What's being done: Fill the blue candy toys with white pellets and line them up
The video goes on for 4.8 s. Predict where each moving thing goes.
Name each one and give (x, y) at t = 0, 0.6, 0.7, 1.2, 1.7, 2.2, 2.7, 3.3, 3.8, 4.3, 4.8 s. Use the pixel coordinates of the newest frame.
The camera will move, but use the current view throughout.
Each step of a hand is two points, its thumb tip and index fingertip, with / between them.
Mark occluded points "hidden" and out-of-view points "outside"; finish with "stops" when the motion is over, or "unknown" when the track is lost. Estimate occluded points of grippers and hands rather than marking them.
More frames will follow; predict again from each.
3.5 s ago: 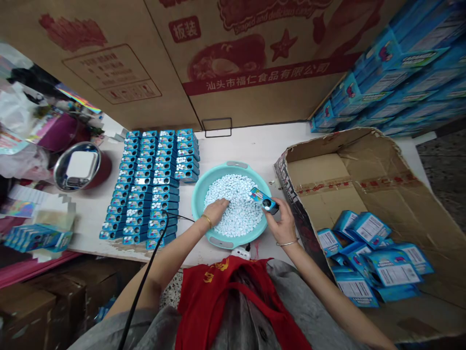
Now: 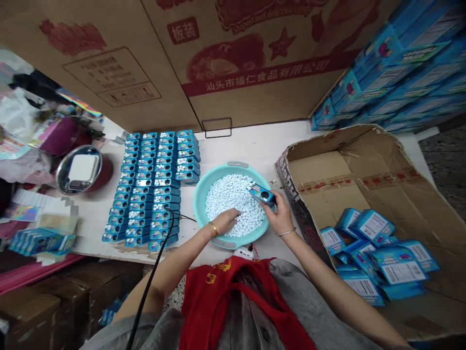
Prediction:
metal scoop: (242, 213) (237, 208) (239, 206) (229, 209) (231, 213) (233, 203) (176, 176) (194, 181) (229, 219) (250, 225) (248, 207)
blue candy toy box: (262, 194) (250, 202) (247, 205) (253, 202) (253, 201) (237, 211) (182, 186) (189, 182) stops
blue candy toy box: hidden hidden hidden hidden hidden hidden hidden (390, 229) (400, 233) (330, 307) (312, 258)
teal basin of white pellets: (233, 204) (233, 204) (233, 204) (233, 204) (233, 204) (233, 204) (233, 207) (249, 210) stops
left hand: (235, 221)/(241, 216) (226, 215)/(229, 211) (227, 215)/(231, 211) (220, 217)/(223, 214) (224, 222)/(227, 217) (226, 223)/(227, 196) (178, 191)/(173, 186) (194, 191)/(187, 177) (223, 230)/(226, 222) (241, 235)/(243, 229) (241, 217)/(249, 208)
right hand: (263, 203)/(267, 192) (259, 212)/(253, 201) (257, 214)/(250, 203) (258, 210)/(257, 199) (257, 209)/(257, 199) (241, 219)/(239, 208) (262, 195)/(264, 190) (332, 230)/(327, 225) (383, 229)/(392, 210) (360, 328)/(319, 294) (324, 258)/(303, 246)

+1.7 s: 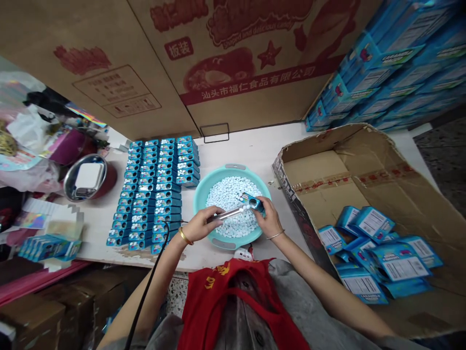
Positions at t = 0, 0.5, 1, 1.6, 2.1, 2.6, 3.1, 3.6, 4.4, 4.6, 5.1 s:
metal scoop: (229, 213) (231, 203) (177, 179) (195, 184) (229, 219) (249, 225) (248, 208) (257, 217) (271, 219) (254, 198) (257, 209)
blue candy toy box: (253, 202) (237, 211) (183, 189) (190, 185) stops
blue candy toy box: hidden hidden hidden (385, 224) (395, 228) (326, 301) (309, 254) (305, 234) (274, 219) (278, 214) (291, 206)
teal basin of white pellets: (233, 205) (233, 205) (233, 208) (248, 210) stops
left hand: (223, 222)/(226, 217) (224, 223)/(225, 197) (179, 194)/(174, 189) (195, 193)/(188, 180) (223, 230)/(226, 222) (241, 235)/(243, 229) (242, 218)/(249, 209) (252, 225)/(252, 215) (262, 225)/(263, 226) (242, 206)/(245, 204) unknown
right hand: (256, 209)/(255, 199) (240, 219)/(238, 209) (261, 195)/(263, 191) (328, 227)/(325, 223) (378, 225)/(389, 206) (356, 321)/(317, 290) (321, 255)/(301, 244) (299, 240)/(305, 226) (281, 228)/(275, 214) (283, 224)/(281, 210) (286, 213)/(293, 202)

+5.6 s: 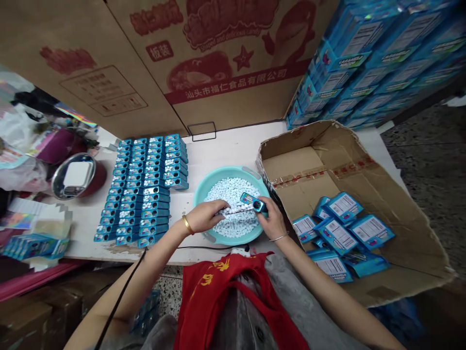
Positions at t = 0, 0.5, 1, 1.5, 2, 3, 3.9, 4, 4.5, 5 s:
metal scoop: (236, 210) (242, 200) (240, 210) (232, 210) (245, 206) (235, 217) (224, 196) (227, 209) (231, 209) (234, 198)
blue candy toy box: (253, 202) (251, 206) (262, 195) (253, 198) (246, 205) (256, 196) (248, 203) (250, 201) (248, 201) (241, 207)
left hand: (224, 218)/(229, 211) (228, 205)/(230, 205) (231, 218)/(238, 215) (224, 219)/(227, 212) (234, 211)/(236, 211) (227, 225)/(230, 217) (213, 207)/(218, 205) (219, 216)/(223, 214) (222, 219)/(227, 213) (227, 213)/(229, 196)
right hand: (259, 211)/(257, 199) (257, 214)/(253, 202) (259, 202)/(266, 192) (257, 206)/(258, 195) (253, 213)/(248, 201) (256, 203)/(260, 193) (250, 210)/(252, 200) (251, 208)/(255, 198) (251, 209)/(252, 198) (246, 216)/(243, 203)

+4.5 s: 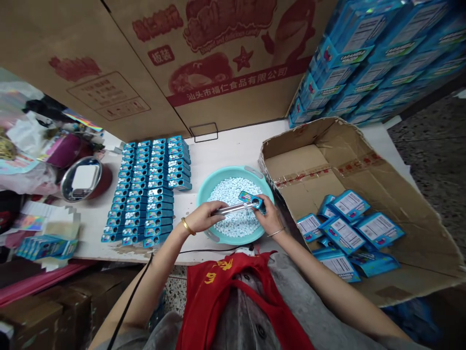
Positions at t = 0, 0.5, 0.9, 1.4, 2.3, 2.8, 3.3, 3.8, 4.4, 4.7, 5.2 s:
metal scoop: (234, 208) (238, 197) (214, 191) (177, 185) (205, 193) (201, 192) (224, 197) (235, 198) (231, 201) (237, 200) (231, 197)
blue candy toy box: (251, 200) (243, 207) (221, 194) (178, 191) stops
blue candy toy box: hidden hidden hidden (303, 191) (274, 215) (267, 207) (263, 199) (264, 196) (249, 203) (248, 203) (261, 192)
left hand: (226, 219)/(231, 212) (231, 212)/(232, 196) (209, 203)/(208, 193) (175, 196)/(173, 188) (207, 207)/(204, 204) (200, 199)/(196, 191) (220, 208)/(226, 202) (228, 207)/(230, 199) (219, 208)/(227, 199) (223, 204)/(228, 205) (225, 204)/(230, 202)
right hand: (255, 208)/(256, 197) (250, 215)/(247, 202) (310, 219)/(321, 206) (297, 196)/(304, 192) (279, 206)/(282, 199) (274, 201)/(270, 198) (270, 204)/(269, 200) (265, 207)/(274, 196) (256, 210)/(253, 199) (256, 210)/(253, 200) (262, 203)/(269, 192)

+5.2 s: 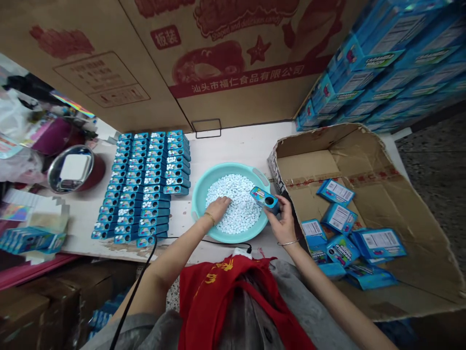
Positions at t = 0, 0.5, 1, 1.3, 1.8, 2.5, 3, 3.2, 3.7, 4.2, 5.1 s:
metal scoop: (232, 199) (234, 211) (248, 208) (225, 189) (239, 210) (248, 208) (230, 199) (238, 210) (237, 210) (242, 217) (173, 201)
blue candy toy box: (265, 199) (266, 200) (251, 206) (260, 201) (270, 194) (250, 206) (263, 198) (266, 196) (257, 202) (244, 211) (172, 211)
left hand: (224, 207)/(230, 205) (227, 217)/(229, 209) (235, 215)/(238, 215) (214, 194)/(219, 194) (233, 220)/(239, 214) (236, 214)/(238, 214) (221, 205)/(226, 204) (232, 219)/(238, 215) (225, 219)/(229, 211) (228, 224)/(230, 224) (170, 215)/(170, 209)
right hand: (266, 211)/(274, 199) (270, 211)/(272, 200) (261, 216)/(257, 203) (267, 211)/(266, 199) (267, 206)/(275, 195) (260, 216)/(256, 203) (268, 208)/(269, 197) (266, 205)/(273, 196) (266, 213)/(264, 201) (254, 221)/(249, 209) (311, 249)/(303, 240)

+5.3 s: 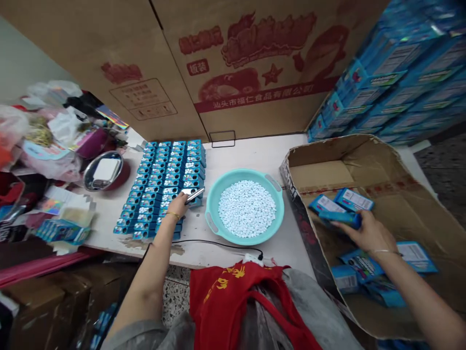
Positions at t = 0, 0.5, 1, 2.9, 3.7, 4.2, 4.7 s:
metal scoop: (194, 195) (240, 195) (254, 213) (251, 215) (260, 203) (246, 199) (252, 214)
blue candy toy box: (340, 218) (291, 219) (286, 210) (280, 199) (262, 205) (272, 197) hidden
left hand: (188, 206)/(190, 200) (232, 201)/(235, 199) (245, 220)/(253, 216) (243, 223)/(249, 217) (249, 204)/(250, 205) (238, 202)/(244, 201) (243, 223)/(249, 215)
right hand: (329, 224)/(347, 219) (304, 213)/(293, 214) (284, 220)/(291, 211) (280, 209)/(287, 199) (270, 214)/(266, 202) (275, 207)/(279, 197) unknown

